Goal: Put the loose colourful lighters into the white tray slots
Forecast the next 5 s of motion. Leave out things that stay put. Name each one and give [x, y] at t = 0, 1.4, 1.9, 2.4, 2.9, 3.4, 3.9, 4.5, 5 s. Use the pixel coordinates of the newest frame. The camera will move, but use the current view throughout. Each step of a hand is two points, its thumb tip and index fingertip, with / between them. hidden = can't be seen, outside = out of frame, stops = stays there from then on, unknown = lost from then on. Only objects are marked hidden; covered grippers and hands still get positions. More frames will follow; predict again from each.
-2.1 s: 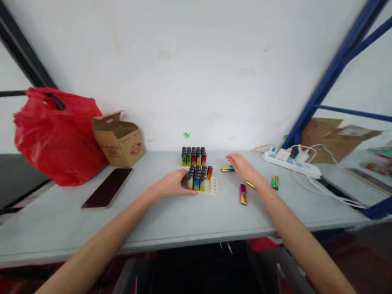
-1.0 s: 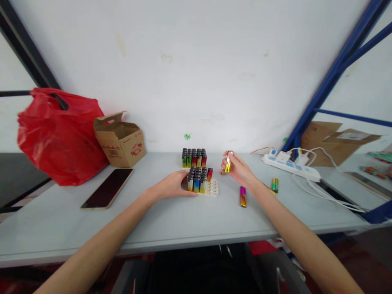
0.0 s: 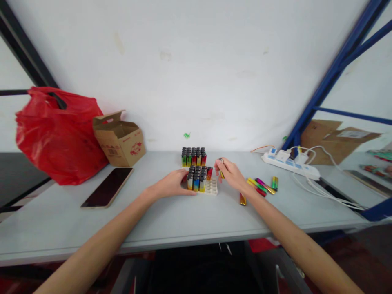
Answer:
silver and gold lighter: [221, 171] [209, 173] [209, 173] [209, 173] [209, 173] [209, 173] hidden hidden hidden
blue and gold lighter: hidden [228, 170] [229, 159] [225, 165] [220, 168] [214, 176] [210, 175] stops
magenta and gold lighter: [243, 198] [243, 198] [243, 198] [243, 198] [243, 198] [243, 198] [243, 198] [243, 198] [230, 185]
green and gold lighter: [257, 185] [257, 185] [257, 185] [257, 185] [257, 185] [257, 185] [256, 182] [254, 180] [238, 178]
red and gold lighter: [257, 189] [257, 189] [257, 189] [257, 189] [257, 189] [257, 189] [255, 188] [254, 188] [235, 183]
right hand: [216, 161]/[218, 171] [230, 172]/[227, 170] [231, 150]/[228, 153] [216, 162]/[224, 173] [216, 164]/[218, 172] [210, 174]/[214, 179] [218, 172]/[220, 175] [254, 186]/[251, 175] [231, 187]/[229, 176]

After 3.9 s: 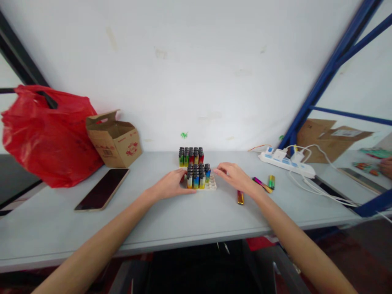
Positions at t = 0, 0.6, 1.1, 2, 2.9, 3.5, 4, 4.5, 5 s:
green and gold lighter: [271, 181] hidden hidden [247, 167] [224, 161] [224, 165] [214, 177] [208, 177] [208, 177]
purple and gold lighter: [262, 185] [262, 185] [262, 185] [262, 185] [262, 185] [262, 185] [262, 185] [262, 185] [237, 173]
magenta and gold lighter: [240, 195] [240, 195] [228, 185] [224, 180] stops
green and gold lighter: [253, 181] [251, 179] [235, 177] [229, 172] stops
red and gold lighter: [252, 187] [252, 187] [233, 183] [228, 178] stops
right hand: [215, 171]/[218, 175] [251, 185]/[248, 174] [228, 187]/[227, 176] [245, 167]/[244, 166] [219, 157]/[217, 162] [217, 161]/[222, 171] [209, 171]/[219, 180] [210, 172]/[217, 180] [234, 165]/[236, 163]

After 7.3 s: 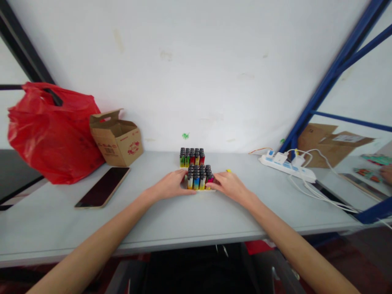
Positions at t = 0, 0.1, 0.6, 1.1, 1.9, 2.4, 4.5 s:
magenta and gold lighter: [225, 182] [225, 182] [225, 182] [225, 182] [226, 170] [224, 171] [214, 174]
right hand: [205, 186]/[214, 187] [211, 179]/[217, 186] [227, 173]/[228, 170] [221, 176]/[224, 176] [222, 165]/[226, 171] [221, 164]/[216, 169] [210, 174]/[214, 179]

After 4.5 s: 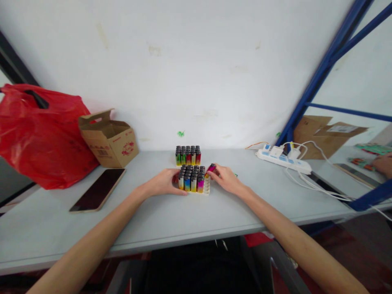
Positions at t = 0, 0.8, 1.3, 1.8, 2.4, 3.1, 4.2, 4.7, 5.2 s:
green and gold lighter: [229, 173] [229, 173] [228, 166] [227, 161] [226, 164] [214, 174] [208, 173] stops
red and gold lighter: [224, 175] [224, 175] [224, 175] [224, 175] [224, 175] hidden [225, 169] [225, 161] [226, 164]
right hand: [206, 172]/[210, 175] [227, 159]/[224, 159] [229, 168]/[229, 169] [226, 154]/[226, 163] [217, 161]/[228, 172] [212, 165]/[219, 176] [223, 170]/[226, 171] [223, 160]/[224, 164] [219, 161]/[222, 169]

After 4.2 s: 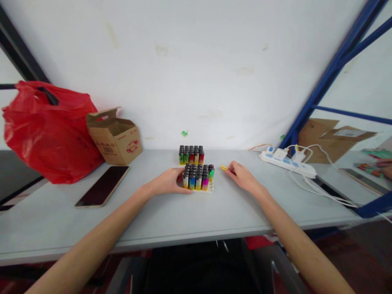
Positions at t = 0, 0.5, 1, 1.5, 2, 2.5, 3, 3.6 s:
white lighter tray: [198, 184] [198, 184] [198, 184] [198, 184] [198, 184] [198, 184] [198, 184] [192, 176]
red and gold lighter: [228, 170] [229, 162] [230, 165] [230, 166] [219, 174] [215, 176] [213, 177] [203, 168]
left hand: [193, 193]/[191, 179] [192, 193]/[191, 179] [192, 193]/[190, 179] [192, 194]/[190, 179] [192, 193]/[192, 177] [192, 192]/[192, 178] [192, 192]/[193, 178] [187, 184]/[181, 176]
right hand: [226, 171]/[228, 172] [227, 161]/[227, 164] [223, 162]/[225, 170] [223, 164]/[228, 174] [216, 169]/[221, 179] [210, 176]/[216, 181] [209, 178]/[213, 177] [209, 178]/[214, 185]

